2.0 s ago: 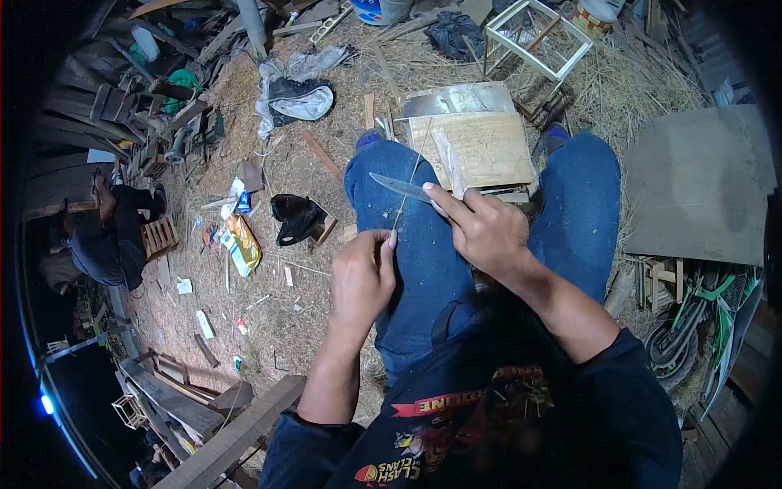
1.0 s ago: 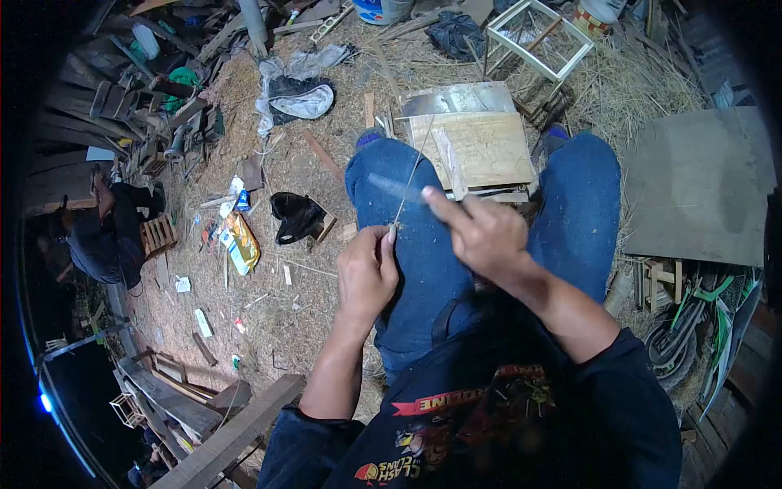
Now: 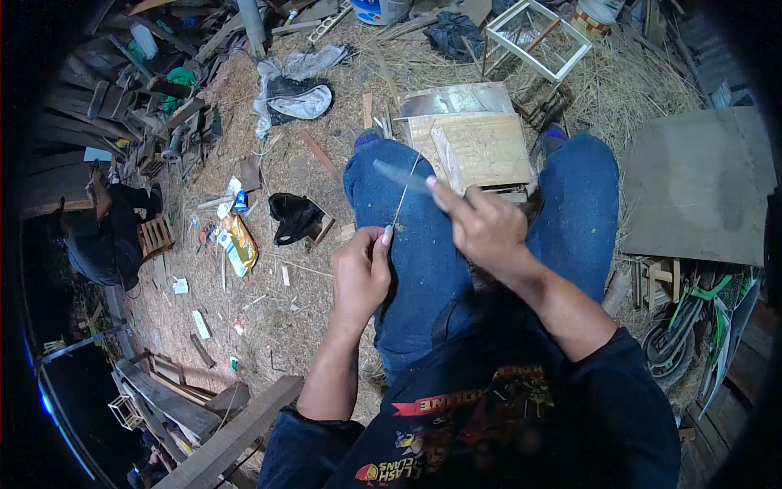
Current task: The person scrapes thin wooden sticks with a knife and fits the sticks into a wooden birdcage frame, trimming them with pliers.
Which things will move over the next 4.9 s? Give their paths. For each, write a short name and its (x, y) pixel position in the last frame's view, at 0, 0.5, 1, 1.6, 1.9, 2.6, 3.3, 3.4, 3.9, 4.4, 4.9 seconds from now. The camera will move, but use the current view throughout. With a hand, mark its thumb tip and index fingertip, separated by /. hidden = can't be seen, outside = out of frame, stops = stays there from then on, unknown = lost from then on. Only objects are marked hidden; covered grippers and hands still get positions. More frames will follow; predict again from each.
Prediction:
knife with dark handle: (425, 187) (422, 196) (421, 191) (407, 216) (409, 209) (407, 209) (420, 188) (406, 210) (407, 203) (422, 187) (423, 185)
thin wooden stick: (395, 221) (395, 221) (394, 221) (391, 220) (391, 219) (391, 222) (390, 222) (390, 220) (383, 237) stops
left hand: (385, 232)/(383, 235) (385, 234)/(384, 236) (385, 232)/(384, 238) (382, 228)/(386, 239) (382, 227)/(388, 239) (390, 235)/(391, 234) (385, 235)/(390, 237) (381, 234)/(389, 235) (377, 256)/(381, 257) (378, 262)/(376, 257) (375, 254)/(380, 258)
right hand: (460, 210)/(434, 184) (453, 216)/(427, 190) (450, 212)/(425, 188) (437, 229)/(414, 211) (443, 226)/(416, 203) (443, 227)/(416, 202) (451, 218)/(423, 192) (438, 224)/(414, 206) (440, 225)/(413, 204) (451, 209)/(430, 182) (453, 206)/(431, 181)

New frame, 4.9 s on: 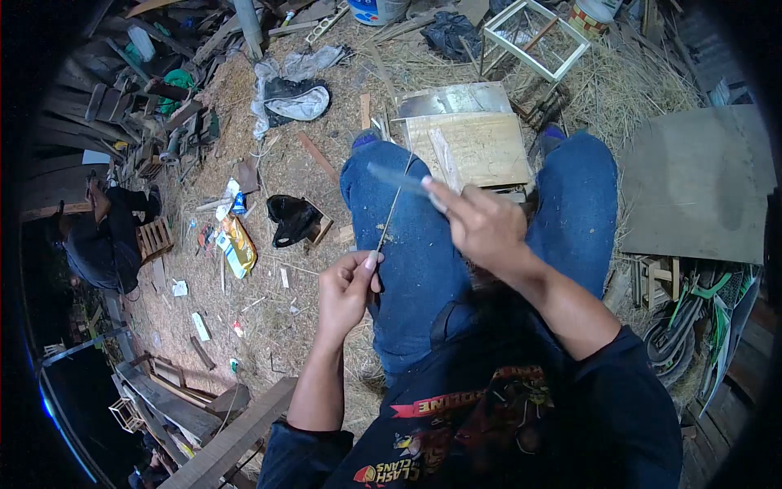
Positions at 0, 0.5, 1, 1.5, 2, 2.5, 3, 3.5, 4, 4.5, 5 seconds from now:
thin wooden stick: (382, 237) (381, 237) (382, 234) (378, 241) (377, 243) (373, 247) (377, 245) (378, 245) (370, 254) stops
left hand: (373, 257)/(379, 260) (372, 258)/(381, 265) (368, 256)/(380, 264) (363, 267)/(377, 274) (363, 269)/(372, 285) (354, 269)/(362, 285) (361, 265)/(370, 283) (363, 267)/(371, 285) (352, 279)/(359, 297) stops

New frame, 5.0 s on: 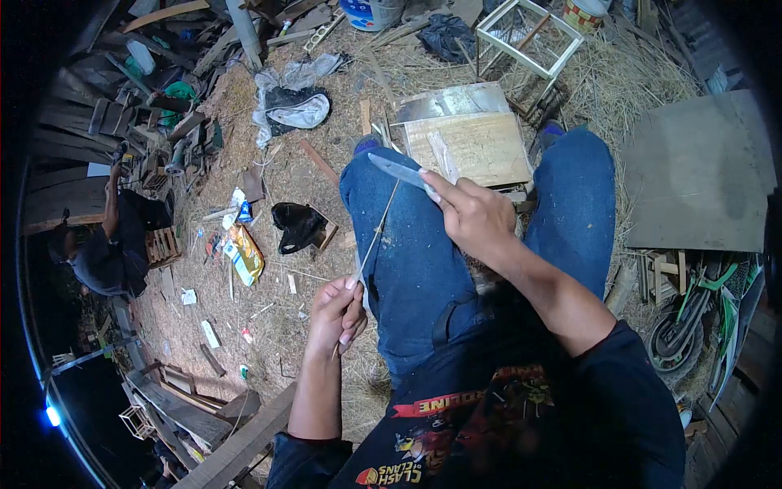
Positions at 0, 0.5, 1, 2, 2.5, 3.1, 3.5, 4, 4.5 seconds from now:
knife with dark handle: (419, 180) (415, 183) (416, 193) (432, 190) (433, 195) (413, 189) (423, 168) (416, 194) (450, 156)
thin wooden stick: (367, 257) (367, 256) (368, 255) (369, 256) (384, 257) (378, 258) (381, 258) (380, 260) (376, 264)
left hand: (351, 278)/(356, 297) (350, 277)/(356, 296) (350, 274)/(356, 294) (351, 277)/(359, 296) (370, 274)/(382, 292) (361, 273)/(373, 294) (364, 276)/(373, 291) (364, 277)/(374, 295) (363, 282)/(374, 301)
right hand: (439, 201)/(423, 177) (435, 202)/(421, 182) (440, 209)/(422, 192) (453, 213)/(437, 184) (450, 215)/(439, 192) (433, 207)/(420, 190) (442, 184)/(428, 168) (442, 210)/(421, 195) (465, 175)/(454, 153)

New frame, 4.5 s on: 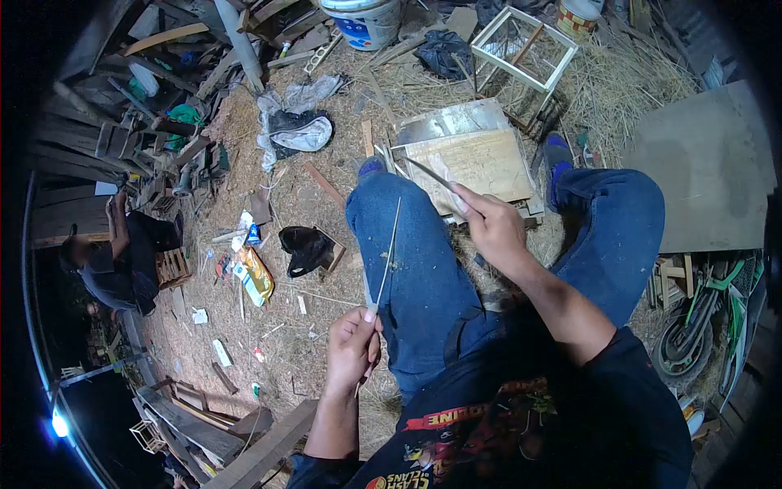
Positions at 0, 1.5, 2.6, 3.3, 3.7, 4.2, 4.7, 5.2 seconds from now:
knife with dark handle: (447, 185) (465, 159) (504, 16) (453, 49) (445, 50) (445, 45) (449, 40) (444, 44)
thin wooden stick: (380, 292) (419, 281) (479, 83) (430, 108) (429, 104) (428, 114) stops
left hand: (368, 310)/(379, 328) (404, 302)/(411, 320) (485, 75)/(482, 72) (438, 59)/(443, 48) (437, 56)/(447, 46) (434, 63)/(443, 53) (427, 61)/(432, 41) (427, 59)/(435, 47)
right hand: (463, 202)/(451, 181) (435, 188)/(435, 188) (489, 24)/(482, 48) (475, 59)/(466, 42) (480, 59)/(458, 39) (468, 57)/(456, 37) (469, 49)/(461, 31) (461, 56)/(453, 36)

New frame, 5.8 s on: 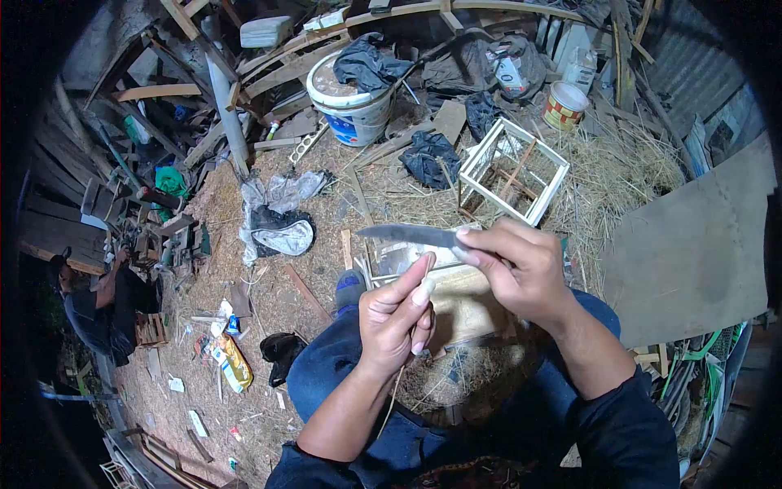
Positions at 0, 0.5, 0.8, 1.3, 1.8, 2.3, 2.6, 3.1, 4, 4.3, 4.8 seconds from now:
knife with dark handle: (450, 238) (431, 272) (433, 266) (446, 254) (435, 263) (434, 265) (433, 264) (436, 261) (443, 250) (432, 262) (437, 261)
left hand: (421, 288)/(429, 257) (412, 279)/(420, 246) (413, 278)/(422, 246) (405, 280)/(417, 247) (412, 279)/(423, 246) (412, 278)/(421, 247) (411, 278)/(424, 249) (411, 279)/(419, 245) (409, 277)/(420, 244) (414, 278)/(424, 248) (411, 279)/(424, 249)
right hand: (465, 258)/(464, 236) (451, 285)/(445, 265) (454, 280)/(446, 261) (462, 269)/(457, 249) (451, 277)/(446, 258) (452, 280)/(448, 259) (452, 278)/(447, 258) (454, 272)/(451, 250) (461, 266)/(454, 245) (453, 274)/(446, 255) (455, 274)/(450, 254)

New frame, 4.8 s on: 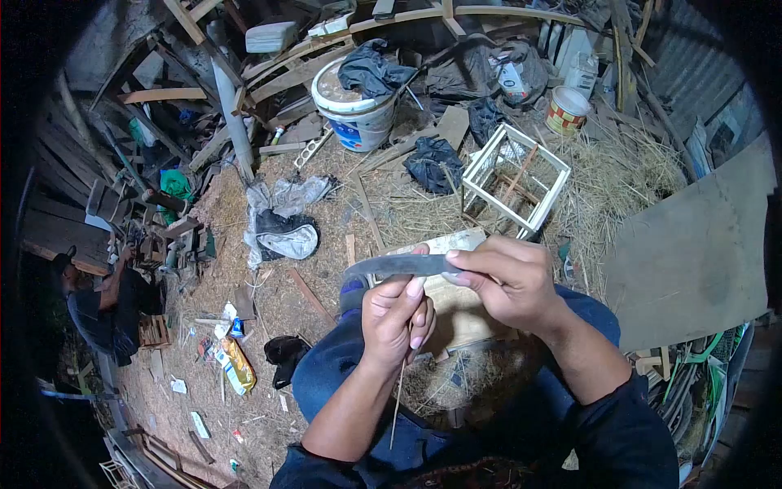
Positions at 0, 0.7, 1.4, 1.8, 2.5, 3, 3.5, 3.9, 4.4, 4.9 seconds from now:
knife with dark handle: (440, 263) (434, 266) (436, 264) (437, 259) (435, 262) (464, 220) (450, 240) (458, 227) (444, 303) (458, 331)
thin wooden stick: (407, 346) (406, 349) (405, 347) (404, 346) (403, 349) (403, 350) (406, 348) (391, 352) (417, 325) (496, 311)
left hand: (414, 281)/(427, 252) (410, 279)/(426, 251) (413, 278)/(424, 248) (411, 279)/(424, 250) (410, 277)/(428, 253) (410, 281)/(423, 247) (410, 280)/(424, 247) (389, 268)/(408, 251) (405, 280)/(409, 279) (443, 258)/(442, 262)
right hand: (457, 276)/(452, 257) (452, 281)/(446, 262) (452, 277)/(448, 258) (455, 271)/(451, 253) (453, 275)/(447, 255) (472, 238)/(470, 221) (461, 253)/(460, 236) (468, 238)/(466, 220) (449, 314)/(452, 304) (474, 271)/(464, 288)

